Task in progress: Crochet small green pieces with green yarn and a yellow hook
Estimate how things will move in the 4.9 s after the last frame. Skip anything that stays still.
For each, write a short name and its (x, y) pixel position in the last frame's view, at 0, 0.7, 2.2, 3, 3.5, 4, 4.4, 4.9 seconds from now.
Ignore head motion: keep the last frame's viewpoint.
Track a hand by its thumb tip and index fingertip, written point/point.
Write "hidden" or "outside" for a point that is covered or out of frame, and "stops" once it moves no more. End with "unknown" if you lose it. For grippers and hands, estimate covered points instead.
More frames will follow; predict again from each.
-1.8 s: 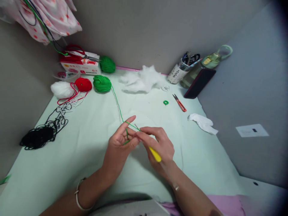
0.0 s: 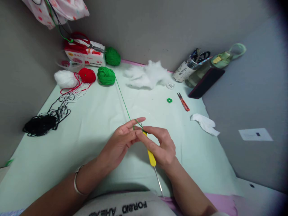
yellow-handled crochet hook: (151, 154) (168, 140) (167, 132) (175, 127) (174, 127) (174, 128) (173, 130) (172, 126)
left hand: (143, 128)/(145, 118) (144, 129)/(144, 119) (143, 129)/(140, 112) (140, 127)/(141, 126) (141, 127)/(142, 127) stops
right hand: (146, 138)/(136, 135) (150, 135)/(143, 131) (152, 130)/(147, 128) (165, 125)/(158, 125) (163, 125)/(157, 126) (163, 126)/(156, 127) (161, 127)/(154, 127) (162, 125)/(155, 125)

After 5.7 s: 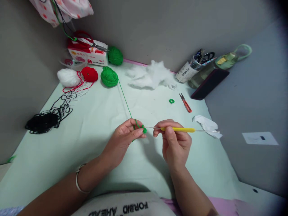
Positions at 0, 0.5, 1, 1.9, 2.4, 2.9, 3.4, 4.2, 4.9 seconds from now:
yellow-handled crochet hook: (178, 129) (176, 131) (175, 137) (159, 130) (158, 130) (170, 131) (170, 131) (166, 134) (173, 134)
small green crochet piece with working yarn: (144, 130) (145, 131) (145, 131) (143, 132) (145, 132) (150, 134) (149, 133) (146, 131) (150, 131)
left hand: (145, 128)/(143, 128) (145, 129)/(142, 128) (145, 130)/(142, 128) (143, 128)/(140, 130) (147, 126)/(140, 129) (150, 133)/(145, 127) (149, 132)/(145, 123) (145, 129)/(142, 115) (147, 131)/(144, 115)
right hand: (167, 127)/(160, 127) (164, 128)/(157, 128) (159, 132)/(153, 131) (144, 132)/(144, 128) (146, 134)/(145, 128) (152, 138)/(154, 133) (153, 134)/(153, 130) (149, 131)/(146, 128) (154, 131)/(153, 128)

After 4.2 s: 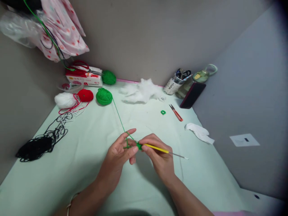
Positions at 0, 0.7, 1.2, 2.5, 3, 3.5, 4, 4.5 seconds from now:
yellow-handled crochet hook: (157, 148) (162, 147) (163, 136) (163, 145) (148, 173) (162, 141) (162, 137) (160, 142)
right hand: (142, 146)/(139, 144) (146, 146)/(144, 144) (157, 137)/(150, 143) (154, 144)/(146, 145) (138, 156)/(132, 150) (153, 141)/(147, 143) (154, 136)/(148, 139) (149, 141)/(145, 141)

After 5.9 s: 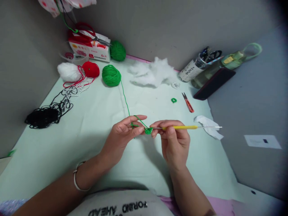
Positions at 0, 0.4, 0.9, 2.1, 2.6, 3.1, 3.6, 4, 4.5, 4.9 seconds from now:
yellow-handled crochet hook: (180, 127) (182, 132) (182, 132) (175, 146) (175, 147) (169, 149) (170, 146) (174, 140) (176, 132) (177, 137)
small green crochet piece with working yarn: (148, 131) (147, 131) (148, 132) (142, 130) (143, 131) (140, 129) (142, 130) (144, 132) (144, 129) (143, 129)
left hand: (145, 126)/(146, 117) (145, 126)/(146, 118) (148, 130)/(147, 116) (143, 129)/(142, 119) (144, 128)/(142, 116) (141, 129)/(142, 125) (141, 130)/(141, 126) (144, 128)/(144, 116) (144, 128)/(143, 116) (142, 126)/(144, 119)
right hand: (169, 127)/(162, 128) (168, 130)/(160, 129) (166, 130)/(160, 129) (154, 137)/(148, 135) (155, 138)/(149, 135) (151, 138)/(144, 135) (151, 137)/(145, 135) (156, 133)/(151, 132) (162, 128)/(155, 128) (162, 131)/(155, 131)

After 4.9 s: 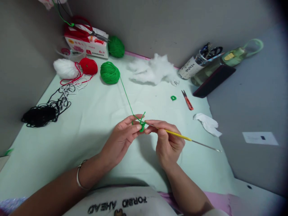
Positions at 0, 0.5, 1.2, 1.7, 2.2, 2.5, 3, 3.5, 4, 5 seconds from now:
yellow-handled crochet hook: (176, 134) (175, 124) (177, 136) (168, 149) (167, 142) (171, 129) (170, 143) (177, 129) (170, 130) (173, 124)
right hand: (161, 129)/(154, 128) (164, 123)/(157, 124) (158, 132)/(151, 132) (152, 136)/(144, 135) (151, 133)/(144, 133) (156, 125)/(151, 125) (152, 133)/(148, 129) (165, 126)/(160, 125) (156, 127)/(151, 126) (162, 123)/(155, 126)

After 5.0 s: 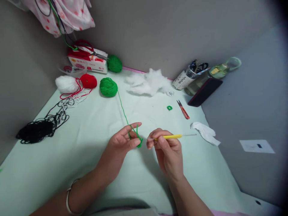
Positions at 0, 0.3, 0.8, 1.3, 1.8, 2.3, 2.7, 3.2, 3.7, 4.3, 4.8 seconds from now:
yellow-handled crochet hook: (169, 137) (168, 142) (169, 140) (172, 158) (173, 157) (176, 153) (170, 159) (157, 163) (169, 138) (174, 140) (172, 149)
small green crochet piece with working yarn: (140, 142) (142, 142) (142, 142) (140, 141) (139, 141) (140, 141) (143, 144) (140, 141) (145, 144) (144, 144) (144, 147)
left hand: (142, 137)/(140, 124) (145, 141)/(141, 125) (142, 137)/(138, 123) (141, 136)/(136, 122) (140, 136)/(136, 123) (140, 137)/(138, 128) (144, 139)/(139, 122) (145, 142)/(133, 118) (145, 141)/(139, 122) (144, 141)/(139, 122) (145, 144)/(141, 125)
right hand: (159, 136)/(152, 139) (154, 139)/(149, 139) (157, 138)/(151, 138) (152, 147)/(147, 145) (156, 148)/(149, 145) (158, 146)/(151, 144) (151, 147)/(145, 143) (147, 145)/(141, 140) (158, 136)/(152, 136) (162, 139)/(154, 140) (155, 145)/(148, 146)

